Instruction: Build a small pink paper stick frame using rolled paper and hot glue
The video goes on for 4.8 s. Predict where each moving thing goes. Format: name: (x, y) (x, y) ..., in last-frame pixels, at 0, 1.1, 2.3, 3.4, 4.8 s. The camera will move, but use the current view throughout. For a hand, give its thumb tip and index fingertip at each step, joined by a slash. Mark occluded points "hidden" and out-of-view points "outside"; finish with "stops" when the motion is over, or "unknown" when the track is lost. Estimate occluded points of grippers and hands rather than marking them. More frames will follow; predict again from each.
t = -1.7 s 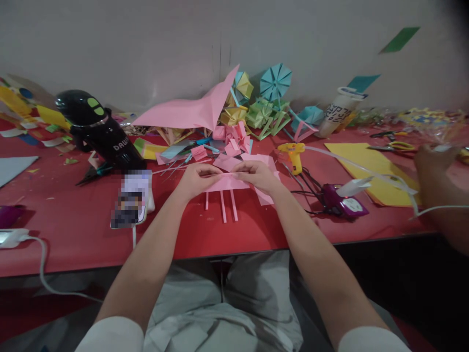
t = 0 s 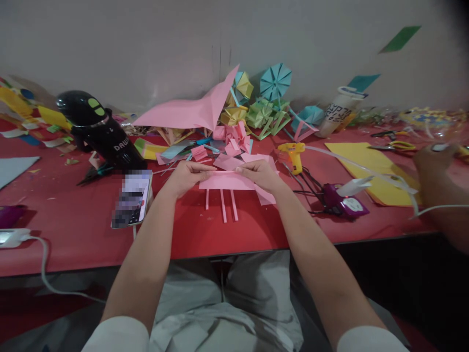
left hand: (217, 175)/(216, 169) (226, 178)/(226, 176) (228, 178)/(226, 177) (228, 182)/(227, 180) (227, 183)/(226, 182)
right hand: (235, 170)/(231, 173) (231, 176)/(229, 177) (228, 178)/(226, 177) (228, 180)/(226, 179) (228, 182)/(227, 181)

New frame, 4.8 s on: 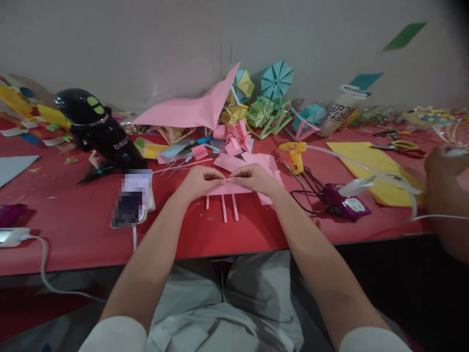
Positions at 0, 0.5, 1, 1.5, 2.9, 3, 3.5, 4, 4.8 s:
pink paper sheet rolled into a tube: (227, 187) (227, 185) (228, 182) (228, 180) (227, 177) stops
left hand: (227, 182)/(227, 182) (224, 182)/(225, 182) (219, 180)/(221, 177) (217, 176)/(218, 171) (216, 174)/(216, 172) (216, 173)/(216, 172) (217, 176)/(217, 174) stops
right hand: (228, 181)/(227, 181) (229, 181)/(228, 180) (232, 177)/(231, 176) stops

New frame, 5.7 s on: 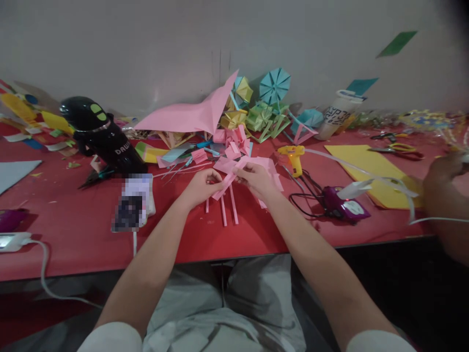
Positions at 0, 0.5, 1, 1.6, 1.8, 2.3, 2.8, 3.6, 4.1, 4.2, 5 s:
pink paper sheet rolled into a tube: (228, 180) (231, 179) (230, 182) (229, 182) (229, 182) (228, 182) (229, 182) (250, 191) (245, 200) stops
left hand: (226, 185)/(221, 183) (230, 183)/(225, 183) (230, 187)/(224, 185) (230, 190)/(224, 186) (231, 189)/(224, 187) (229, 190)/(224, 186) (232, 189)/(223, 183) (232, 190)/(233, 182) (241, 207)/(239, 184) (244, 209)/(240, 184) (249, 212)/(243, 186)
right hand: (231, 170)/(236, 170) (227, 176)/(232, 178) (225, 178)/(229, 181) (224, 179)/(231, 182) (223, 179)/(232, 182) (223, 180)/(233, 182) (224, 179)/(233, 182) (242, 191)/(251, 187) (238, 197)/(245, 192) (239, 197)/(244, 191) (293, 165)/(302, 165)

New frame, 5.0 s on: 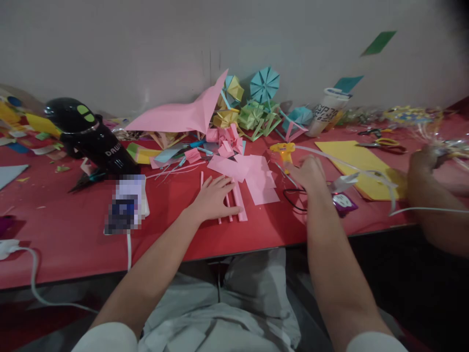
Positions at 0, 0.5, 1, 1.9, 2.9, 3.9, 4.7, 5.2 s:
yellow hot glue gun: (285, 152) (278, 159) (269, 170) (262, 175) (266, 189) (274, 200) (274, 205) (272, 199)

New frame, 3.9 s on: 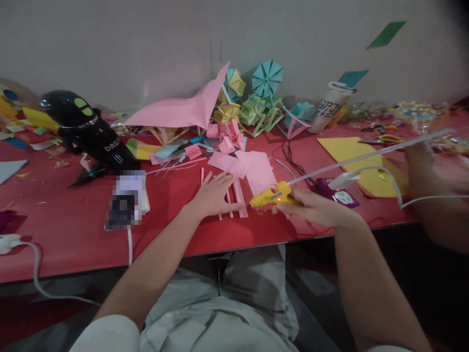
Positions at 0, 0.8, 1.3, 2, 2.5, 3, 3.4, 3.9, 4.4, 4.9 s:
yellow hot glue gun: (276, 196) (275, 201) (274, 195) (268, 185) (288, 147) (282, 146) stops
right hand: (276, 206)/(278, 209) (276, 215)/(274, 213) (274, 207)/(270, 204) (265, 195)/(267, 194) (281, 153)/(284, 154) (273, 153)/(279, 151) (274, 158)/(281, 165) (233, 189)/(246, 185) (236, 188)/(246, 187) (243, 190)/(247, 188)

